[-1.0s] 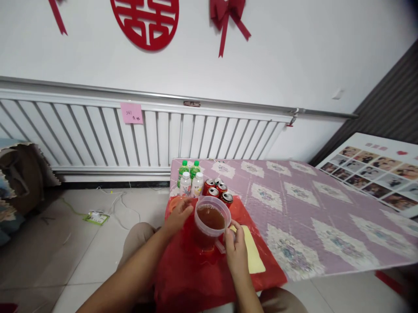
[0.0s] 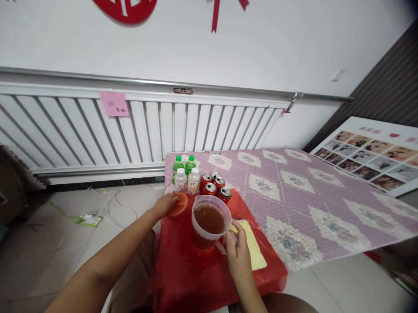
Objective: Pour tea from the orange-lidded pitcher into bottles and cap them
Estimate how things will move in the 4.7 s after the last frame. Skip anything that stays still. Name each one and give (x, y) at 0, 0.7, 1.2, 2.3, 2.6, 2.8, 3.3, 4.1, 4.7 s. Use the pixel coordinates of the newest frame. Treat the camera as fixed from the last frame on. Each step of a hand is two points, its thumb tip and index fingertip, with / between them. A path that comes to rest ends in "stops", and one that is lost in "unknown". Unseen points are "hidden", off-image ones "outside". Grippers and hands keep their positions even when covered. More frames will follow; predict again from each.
orange pitcher lid: (177, 204) (211, 206) (214, 217) (209, 214) stops
left hand: (177, 204)/(179, 204) (205, 201)/(211, 203) (214, 213)/(216, 217) (210, 240)/(194, 203) stops

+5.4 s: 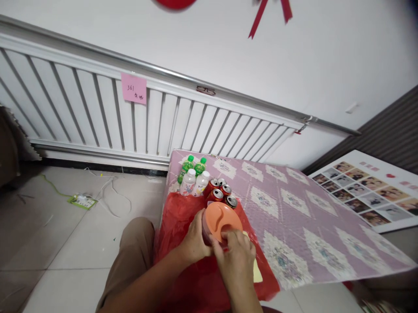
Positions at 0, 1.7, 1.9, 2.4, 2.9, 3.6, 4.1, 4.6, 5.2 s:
clear plastic pitcher: (214, 233) (220, 241) (224, 244) (229, 243) (229, 244) (227, 248) (222, 242) (221, 243) (217, 244)
orange pitcher lid: (223, 223) (229, 225) (232, 230) (237, 232) (237, 235) (233, 238) (228, 229) stops
right hand: (214, 233)/(221, 238) (253, 235)/(246, 242) (253, 230)/(245, 234) (243, 227)/(241, 230) (244, 226)/(243, 232) (243, 228)/(248, 239) (241, 224)/(241, 232) (243, 227)/(242, 234) (248, 227)/(244, 236)

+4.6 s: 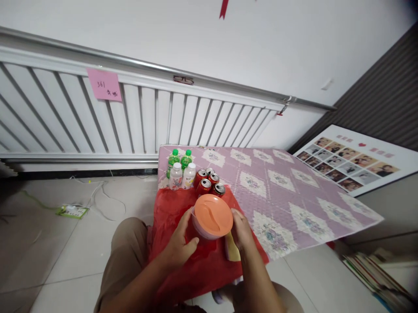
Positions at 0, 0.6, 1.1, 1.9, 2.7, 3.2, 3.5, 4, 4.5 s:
yellow cloth: (232, 247) (232, 247) (232, 247) (232, 247) (240, 236) (261, 240) (274, 230) (259, 214) (252, 194)
left hand: (194, 241)/(191, 209) (186, 240)/(184, 216) (182, 257)/(179, 224) (178, 267)/(175, 235) (169, 267)/(178, 251) (168, 272)/(175, 252) (168, 273)/(176, 254) (178, 273)/(182, 253) (172, 268)/(180, 256)
right hand: (228, 210)/(228, 217) (232, 210)/(230, 218) (232, 212)/(230, 219) (245, 215)/(235, 211) (228, 244)/(230, 226) (258, 251)/(251, 235) (266, 242)/(262, 226) (257, 221)/(249, 212) (243, 198)/(244, 193)

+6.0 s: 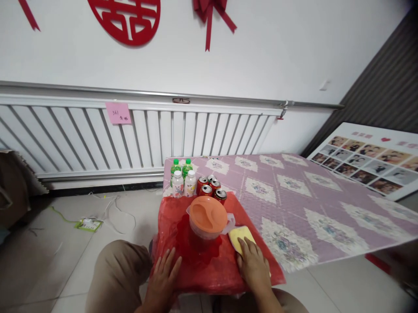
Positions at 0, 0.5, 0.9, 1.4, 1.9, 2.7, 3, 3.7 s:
yellow cloth: (244, 242) (243, 242) (243, 242) (243, 243) (249, 260) stops
left hand: (173, 278)/(181, 258) (175, 277)/(180, 257) (173, 278)/(180, 260) (163, 286)/(174, 264) (192, 231)/(180, 203) (208, 235)/(193, 204) (207, 235)/(192, 204) (204, 238)/(188, 201)
right hand: (242, 253)/(239, 239) (243, 254)/(240, 239) (243, 254)/(240, 239) (239, 253)/(241, 237) (225, 230)/(227, 215) (205, 228)/(203, 220) (204, 227)/(204, 220) (209, 231)/(217, 212)

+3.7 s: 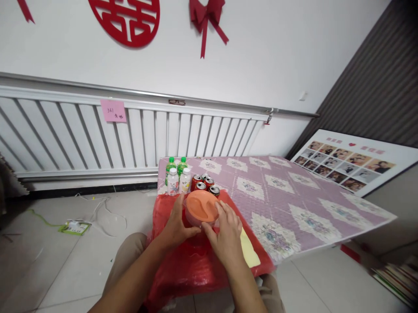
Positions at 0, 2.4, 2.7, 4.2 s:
left hand: (200, 227)/(184, 194) (185, 192)/(186, 213) (177, 194)/(183, 210) (204, 227)/(180, 191)
right hand: (205, 221)/(212, 203) (241, 205)/(235, 224) (239, 206)/(234, 219) (222, 195)/(220, 198)

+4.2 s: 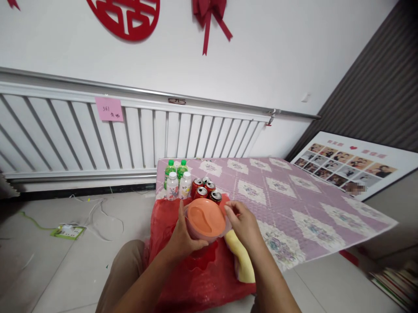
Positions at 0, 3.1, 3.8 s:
clear bottle with pink label: (172, 186) (166, 272) (175, 289)
white bottle cap: (172, 175) (193, 278) (201, 286)
left hand: (205, 241)/(180, 200) (165, 280)/(176, 259) (168, 298)/(184, 267)
right hand: (226, 206)/(223, 208) (190, 285)/(190, 270) (200, 299)/(194, 275)

